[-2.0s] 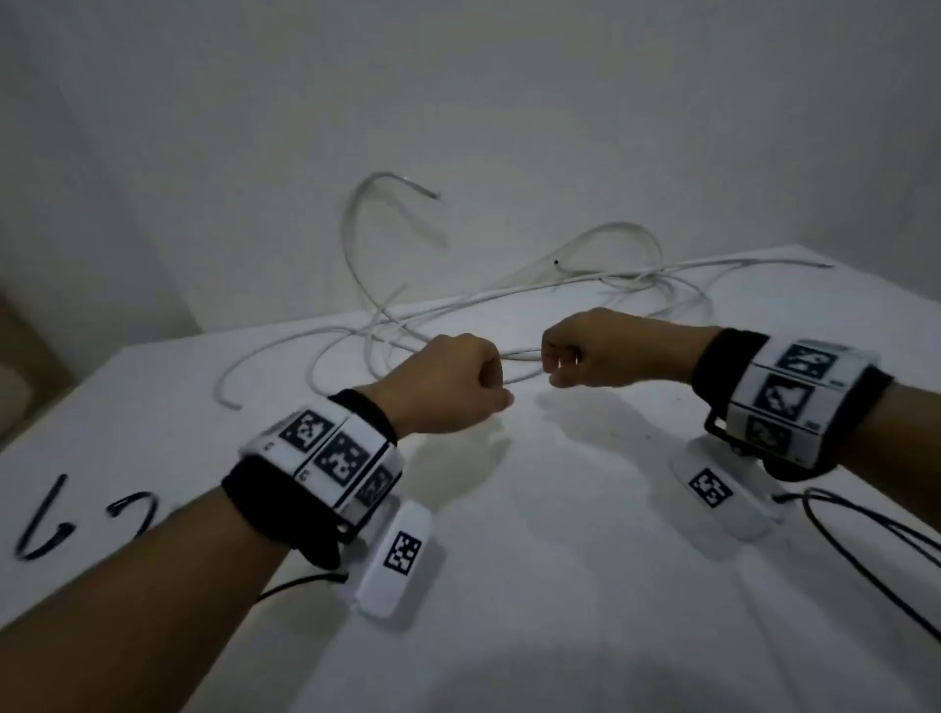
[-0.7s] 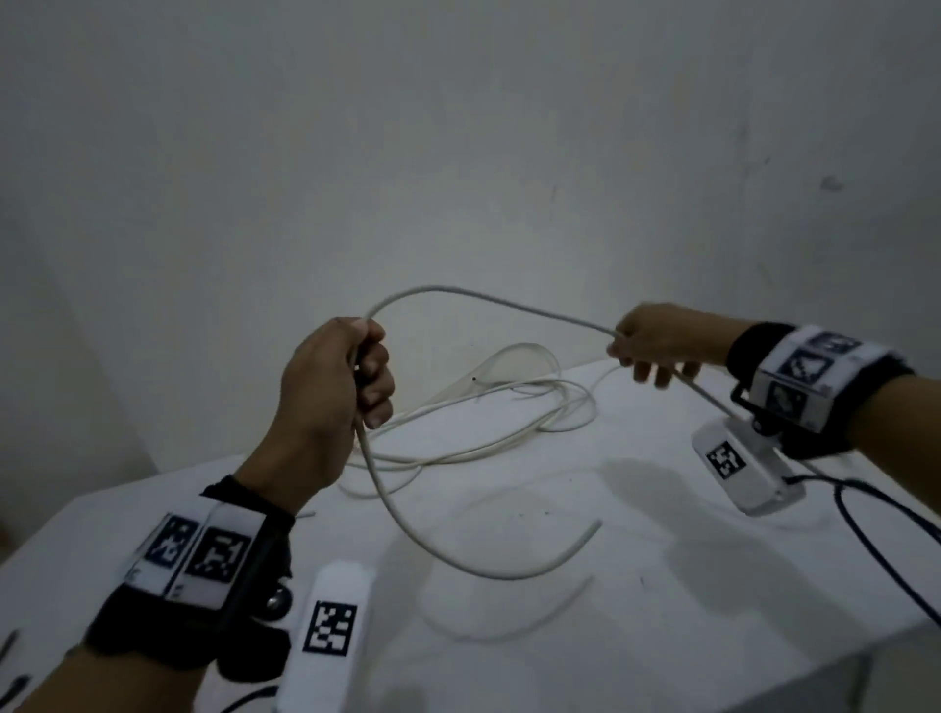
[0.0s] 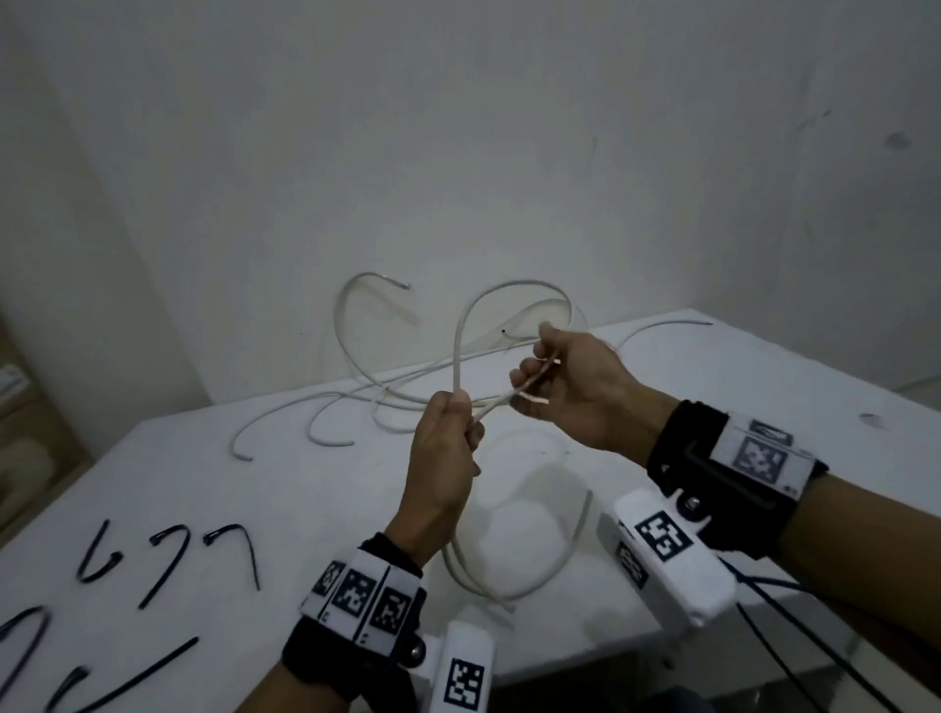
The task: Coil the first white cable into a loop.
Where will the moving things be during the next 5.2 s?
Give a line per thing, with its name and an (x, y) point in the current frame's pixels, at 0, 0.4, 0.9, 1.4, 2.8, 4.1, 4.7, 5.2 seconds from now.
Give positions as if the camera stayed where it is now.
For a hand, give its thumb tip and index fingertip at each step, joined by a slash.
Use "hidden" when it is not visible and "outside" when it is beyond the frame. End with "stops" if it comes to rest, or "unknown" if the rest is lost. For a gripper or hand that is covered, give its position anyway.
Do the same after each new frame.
first white cable: (460, 331) (460, 335) (455, 364) (431, 361) (399, 333) (480, 470) (467, 482) (480, 483)
left hand: (457, 390)/(469, 422) (435, 433)/(449, 439) (421, 377)/(430, 395) (403, 365)/(420, 379) (347, 319)/(374, 314) (417, 432)/(439, 428) (452, 421)/(449, 419) (464, 421)/(464, 412)
right hand: (545, 322)/(544, 348) (558, 283)/(552, 295) (512, 386)/(526, 406) (500, 371)/(478, 387) (347, 488)/(299, 538) (486, 392)/(499, 415) (461, 401)/(447, 422) (459, 407)/(463, 442)

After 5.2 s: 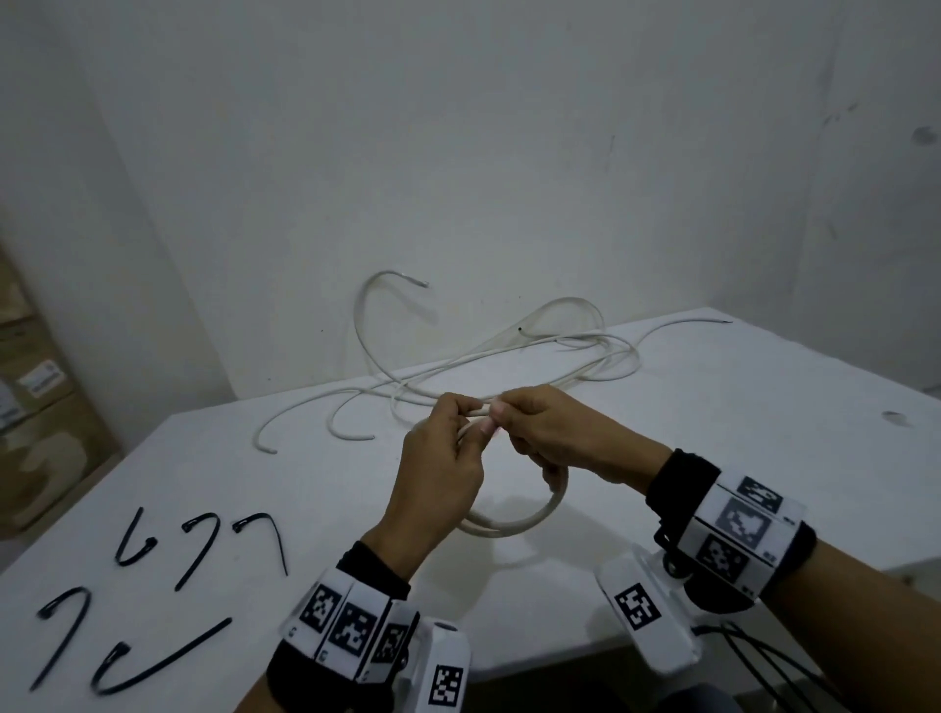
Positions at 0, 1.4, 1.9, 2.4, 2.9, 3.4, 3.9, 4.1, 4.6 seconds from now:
first white cable: (503, 473) (487, 417) (449, 398) (450, 432) (453, 482) (396, 558) (362, 504) (315, 514) (176, 554)
left hand: (487, 413)/(487, 405) (446, 347)/(467, 377) (383, 356)/(414, 373) (392, 387)/(421, 404) (425, 408)/(450, 436) (396, 444)/(393, 477) (316, 443)/(344, 464) (262, 458)/(286, 476) (147, 478)/(115, 510)
right hand: (482, 399)/(486, 434) (475, 345)/(475, 343) (517, 437)/(493, 443) (478, 451)/(448, 432) (466, 427)/(487, 378) (394, 485)/(412, 508) (389, 442)/(391, 474) (344, 454)/(346, 487) (285, 514)/(264, 525)

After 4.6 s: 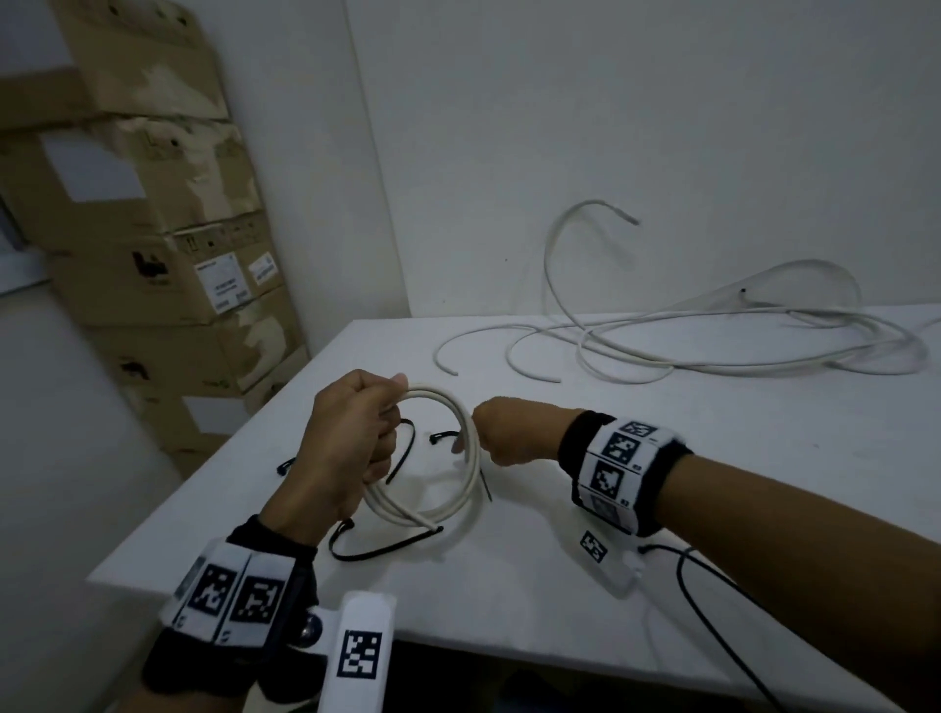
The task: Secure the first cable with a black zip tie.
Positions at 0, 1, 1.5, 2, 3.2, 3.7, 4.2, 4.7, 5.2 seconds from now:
first white cable: (422, 457) (716, 430) outside outside outside outside outside outside outside
black zip tie: (465, 442) (804, 448) outside (920, 413) outside outside outside outside outside
left hand: (398, 376)/(378, 401) (703, 353)/(696, 363) outside/(940, 388) outside outside outside outside outside outside
right hand: (494, 441)/(467, 445) (893, 415)/(915, 417) outside outside outside outside outside outside outside

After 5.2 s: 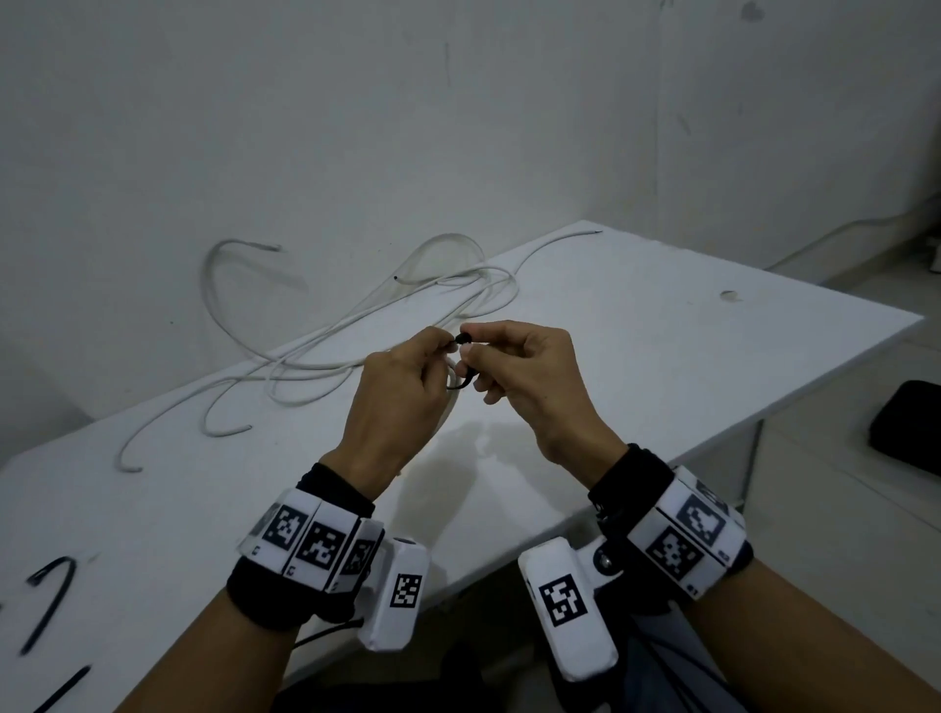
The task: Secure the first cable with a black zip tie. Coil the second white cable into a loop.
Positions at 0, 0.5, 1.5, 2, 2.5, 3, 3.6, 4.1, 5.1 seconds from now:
first white cable: (445, 404) (450, 446) (456, 445) (456, 450) (459, 453) (473, 449) (452, 434) (442, 408) (447, 418)
black zip tie: (465, 360) (481, 381) (468, 388) (477, 407) (471, 340) (475, 308) (420, 324) (442, 349) (437, 360)
left hand: (433, 349)/(456, 345) (481, 333)/(483, 355) (478, 367)/(474, 385) (488, 383)/(490, 398) (471, 368)/(484, 392) (481, 365)/(479, 385) (426, 359)/(425, 363) (426, 422)/(398, 403) (427, 435)/(415, 411)
right hand: (467, 348)/(460, 335) (470, 341)/(471, 347) (491, 331)/(470, 368) (477, 364)/(483, 369) (482, 293)/(480, 295) (462, 309)/(479, 331) (477, 386)/(479, 392) (471, 387)/(479, 386) (469, 397)/(472, 384)

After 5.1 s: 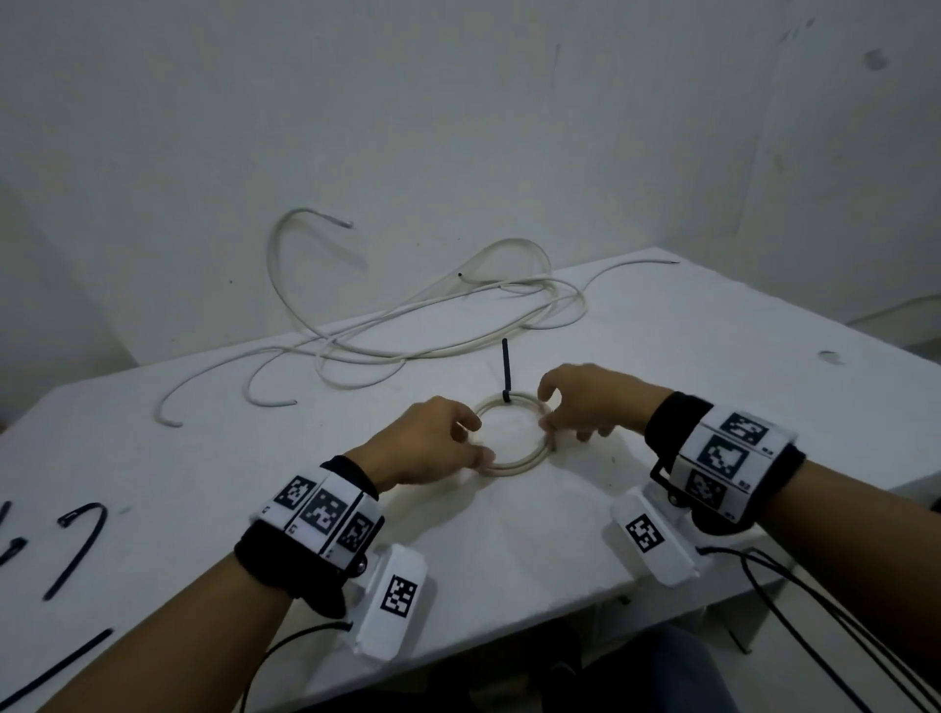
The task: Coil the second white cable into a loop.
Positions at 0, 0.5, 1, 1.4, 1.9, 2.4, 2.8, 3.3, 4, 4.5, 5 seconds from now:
second white cable: (434, 301) (434, 301) (458, 301) (468, 122) outside (402, 160) (420, 288) (429, 316) (412, 326) (404, 333) (382, 326)
left hand: (495, 451)/(479, 421) (438, 345)/(428, 333) (443, 332)/(435, 313) (408, 102)/(403, 145) (367, 52)/(396, 96) (391, 206)/(340, 187) (401, 289)/(395, 322) (365, 297)/(389, 331) (334, 295)/(348, 303) (343, 312)/(367, 317) (322, 279)/(337, 278)
right hand: (542, 418)/(543, 403) (483, 325)/(474, 324) (489, 273)/(484, 277) (556, 151)/(553, 144) (594, 164)/(608, 201) (512, 209)/(492, 253) (533, 378)/(564, 387) (482, 311)/(458, 338) (428, 346)/(391, 350) (399, 360)/(366, 364) (363, 451)/(348, 481)

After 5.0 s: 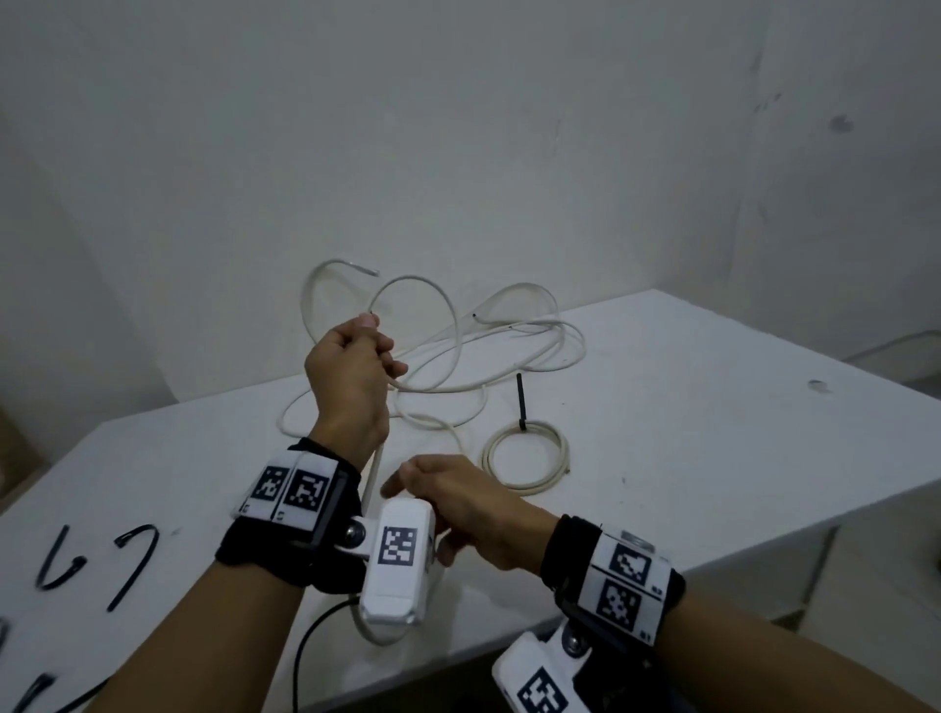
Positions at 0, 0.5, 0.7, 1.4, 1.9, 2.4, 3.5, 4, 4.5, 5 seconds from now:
second white cable: (412, 360) (392, 374) (366, 380) (228, 503) (311, 514) (377, 519) (457, 457) (475, 437) (462, 393) (405, 332)
left hand: (367, 320)/(381, 318) (340, 325)/(353, 326) (308, 326)/(324, 329) (121, 436)/(105, 443) (222, 453)/(205, 457) (309, 452)/(314, 459) (422, 394)/(435, 345) (438, 361)/(459, 368) (431, 313)/(438, 333) (325, 294)/(352, 299)
right hand: (402, 465)/(389, 492) (368, 591)/(337, 637) (350, 573)/(335, 599) (314, 558)/(315, 522) (443, 557)/(441, 526) (460, 490)/(444, 483) (484, 393)/(463, 396) (456, 371)/(469, 374) (452, 314)/(455, 333) (445, 402)/(457, 463)

